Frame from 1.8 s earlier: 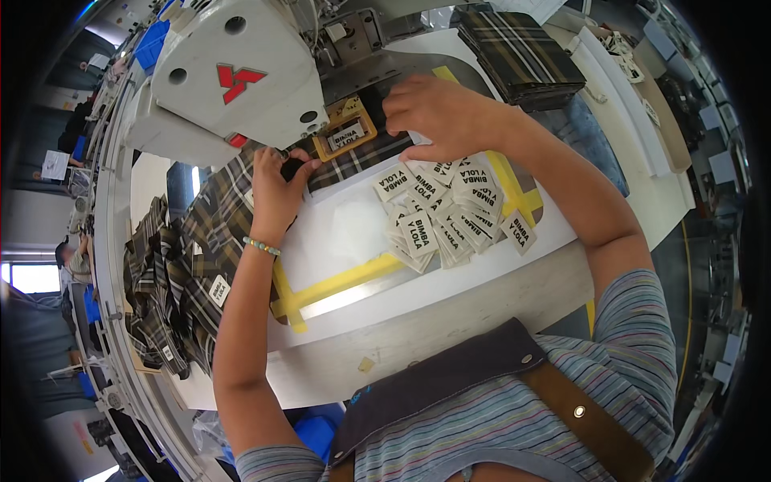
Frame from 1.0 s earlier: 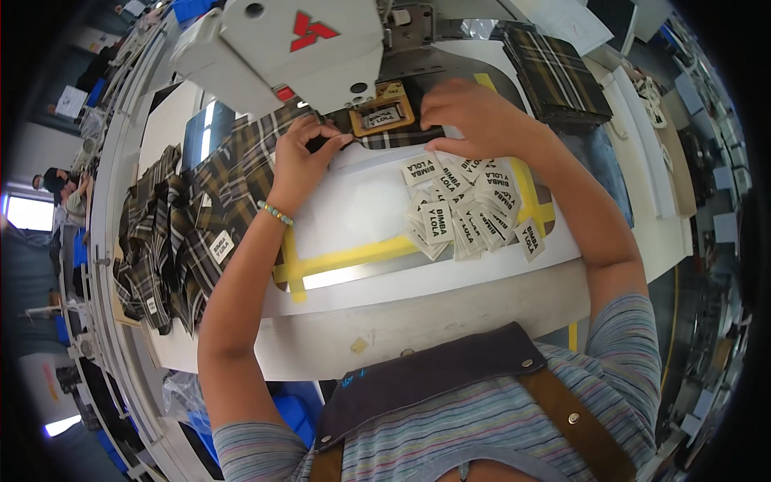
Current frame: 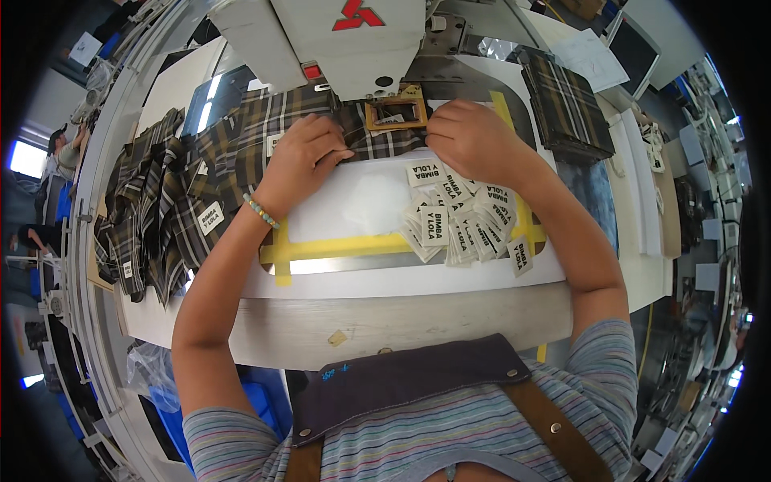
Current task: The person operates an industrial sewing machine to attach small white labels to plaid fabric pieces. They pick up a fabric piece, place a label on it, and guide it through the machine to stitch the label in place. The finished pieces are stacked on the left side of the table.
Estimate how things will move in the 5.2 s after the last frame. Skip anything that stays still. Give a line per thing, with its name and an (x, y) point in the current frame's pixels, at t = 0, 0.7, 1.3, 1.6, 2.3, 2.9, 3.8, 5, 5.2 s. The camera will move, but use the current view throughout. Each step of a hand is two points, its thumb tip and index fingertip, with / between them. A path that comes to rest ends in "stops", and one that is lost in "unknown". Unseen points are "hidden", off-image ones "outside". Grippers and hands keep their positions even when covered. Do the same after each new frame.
plaid fabric piece: (383, 130) (291, 130) (261, 129) (267, 128) stops
thin white backing sheet: hidden hidden hidden (370, 195) (370, 195) (388, 168) (404, 123) stops
left hand: (343, 152)/(338, 147) (247, 165)/(237, 159) (267, 152)/(254, 116) (319, 168)/(322, 146) (360, 152)/(372, 144) (383, 179)/(379, 167) (392, 192)/(406, 152) (405, 191)/(399, 132) (407, 190)/(397, 131)
right hand: (440, 149)/(443, 149) (443, 132)/(446, 125) (441, 129)/(441, 118) (412, 138)/(406, 120) (407, 189)/(408, 177) (407, 158)/(406, 141) (428, 115)/(428, 112) (415, 172)/(413, 136) (413, 171)/(412, 135)

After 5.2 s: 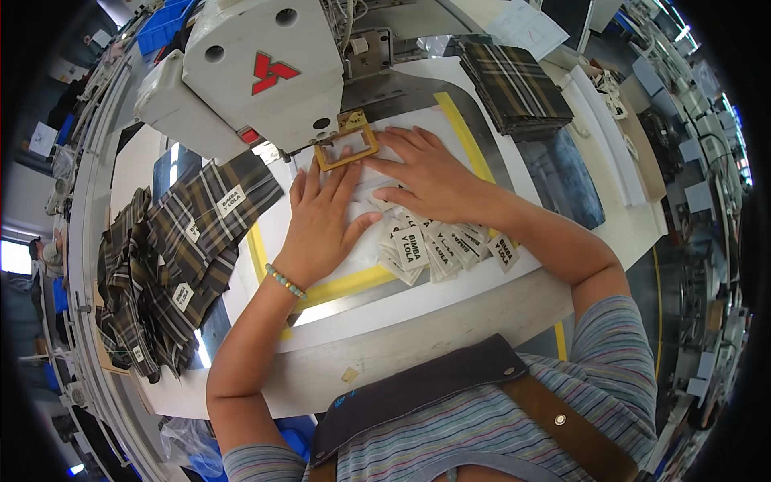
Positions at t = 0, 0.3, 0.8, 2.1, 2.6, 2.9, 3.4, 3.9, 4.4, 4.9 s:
plaid fabric piece: (516, 82) (516, 82) (512, 81) (504, 79) (461, 89) (451, 103) (422, 128) (355, 149) stops
left hand: (378, 217)/(353, 161) (376, 214)/(350, 159) (395, 246)/(397, 196) (406, 247)/(422, 221) (416, 175)/(428, 151) (416, 158)/(422, 139) (376, 173)/(376, 170) (308, 201)/(315, 189) (312, 230)/(315, 200) (300, 227)/(304, 194)
right hand: (379, 197)/(369, 161) (403, 167)/(399, 143) (523, 113)/(518, 104) (512, 97)/(514, 96) (437, 129)/(437, 125) (434, 161)/(434, 153) (463, 144)/(448, 132) (439, 146)/(406, 130) (414, 180)/(401, 147) (427, 168)/(405, 147)

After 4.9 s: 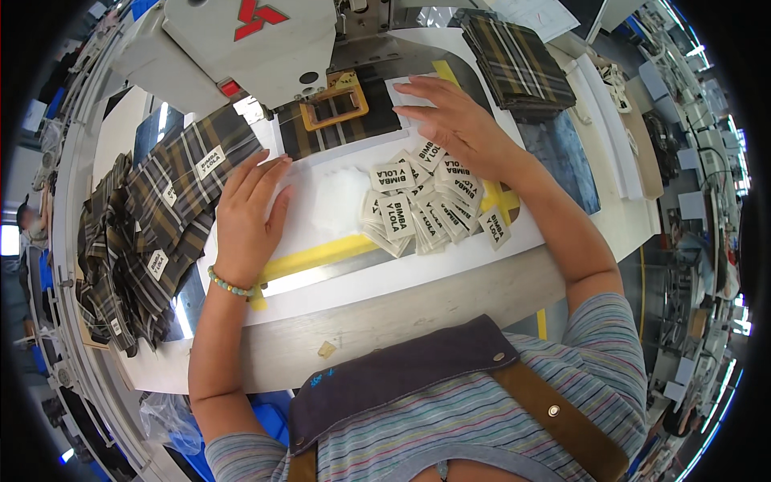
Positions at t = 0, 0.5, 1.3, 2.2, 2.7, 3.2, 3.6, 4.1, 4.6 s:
white printed label: (392, 177) (392, 177) (392, 177) (382, 167) (330, 144) (345, 109) (337, 112) (336, 112) (329, 115)
left hand: (280, 191)/(286, 156) (279, 192)/(289, 163) (279, 192)/(286, 170) (371, 176)/(368, 152) (326, 132)/(337, 130) (315, 148)/(313, 132) (329, 161)/(331, 127) (331, 160)/(330, 125) (325, 153)/(321, 134)
right hand: (419, 135)/(396, 112) (415, 139)/(400, 114) (460, 105)/(443, 80) (384, 153)/(382, 148) (347, 150)/(350, 144) (361, 99)/(367, 102) (351, 104)/(356, 98) (368, 100)/(359, 98) (361, 128)/(333, 123)

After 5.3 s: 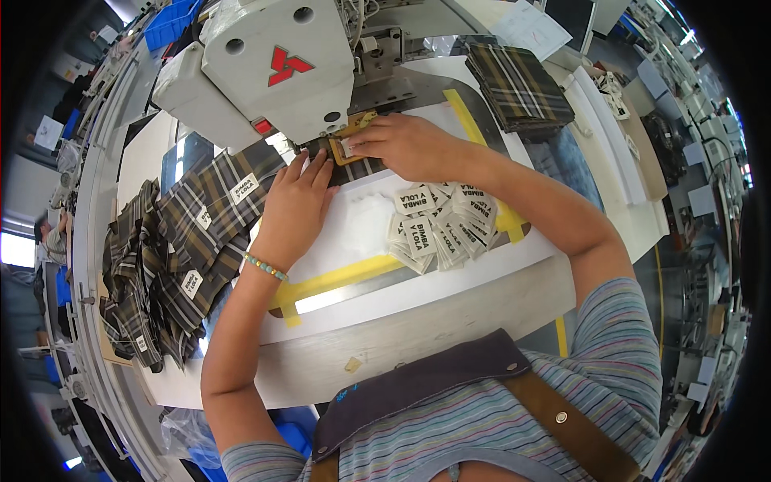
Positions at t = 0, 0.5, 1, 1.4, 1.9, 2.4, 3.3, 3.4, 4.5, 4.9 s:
plaid fabric piece: (355, 152) (355, 154) (348, 144) (356, 143) (356, 142) (344, 154) (336, 144) (335, 144) (351, 148) (343, 164)
white printed label: (354, 146) (354, 147) (355, 141) (356, 136) (356, 136) (344, 146) hidden hidden (350, 148) (345, 170)
left hand: (329, 190)/(326, 162) (329, 192)/(324, 163) (327, 187)/(322, 154) (296, 203)/(295, 170) (323, 202)/(334, 174) (335, 185)/(341, 154) (327, 173)/(333, 148) (326, 172)/(332, 147) (317, 175)/(307, 166) (304, 198)/(299, 196)
right hand: (380, 154)/(357, 149) (376, 155)/(356, 152) (372, 147)/(354, 145) (393, 130)/(378, 123) (412, 120)/(402, 114) (416, 121)/(412, 118) (418, 122)/(409, 114) (417, 123)/(408, 115) (403, 158)/(401, 141) (404, 169)/(402, 165)

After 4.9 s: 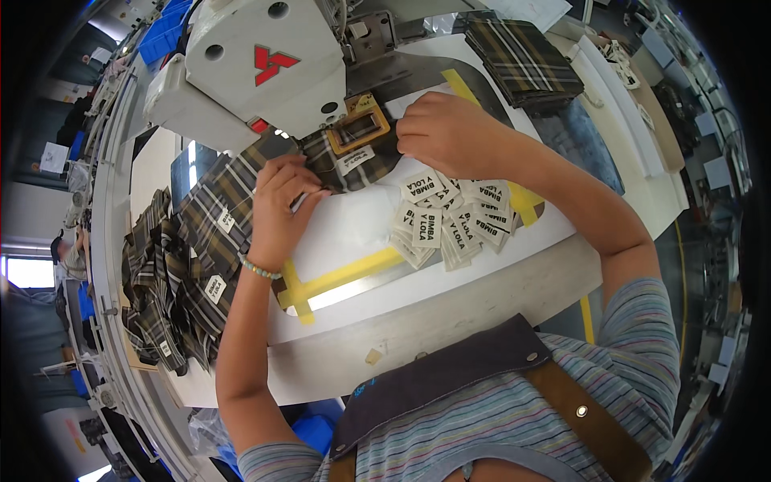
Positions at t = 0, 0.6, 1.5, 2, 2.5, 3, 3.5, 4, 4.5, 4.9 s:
plaid fabric piece: (353, 153) (274, 177) (243, 180) stops
white printed label: (355, 159) (273, 186) (245, 187) stops
thin white backing sheet: (361, 219) (361, 219) (378, 175) (370, 133) (368, 131) (369, 131) (373, 127) (366, 128) stops
left hand: (317, 190)/(312, 189) (253, 185)/(246, 168) (341, 174)/(342, 157) (382, 192)/(378, 160) (375, 194)/(367, 155) (392, 197)/(374, 144) (385, 203)/(362, 160) (399, 227)/(395, 175) (408, 218)/(395, 148) (397, 198)/(402, 152)
right hand: (416, 153)/(413, 149) (448, 158)/(443, 147) (404, 160)/(406, 159) (393, 117)/(393, 114) (407, 171)/(392, 137) (397, 174)/(384, 142) outside outside (440, 193)/(422, 138) (457, 181)/(447, 161)

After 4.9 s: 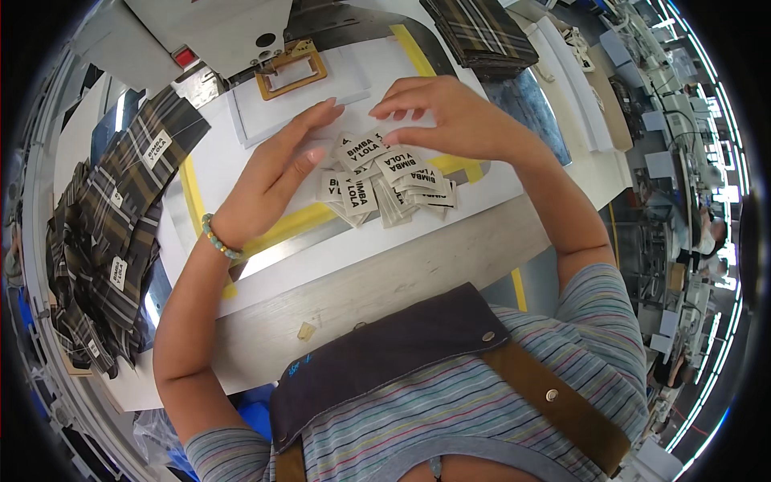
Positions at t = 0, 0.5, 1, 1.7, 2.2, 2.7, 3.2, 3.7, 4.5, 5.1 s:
plaid fabric piece: (482, 29) (464, 17) (467, 16) (375, 66) (300, 82) (302, 78) (296, 84) (296, 83) (295, 87) (292, 89)
left hand: (323, 150)/(332, 101) (297, 135)/(309, 115) (307, 140)/(322, 112) (332, 119)/(337, 109) (254, 148)/(263, 129) (252, 143)/(258, 127) (255, 170)/(260, 130) (252, 172)/(261, 130) (253, 178)/(258, 142) (253, 174)/(258, 144)
right hand: (391, 134)/(380, 115) (454, 45)/(457, 33) (472, 24)/(471, 21) (424, 111)/(424, 107) (363, 95)/(360, 95) (377, 91)/(377, 91) (377, 120)/(359, 91) (378, 119)/(356, 89) (380, 118)/(364, 93) (334, 160)/(324, 148)

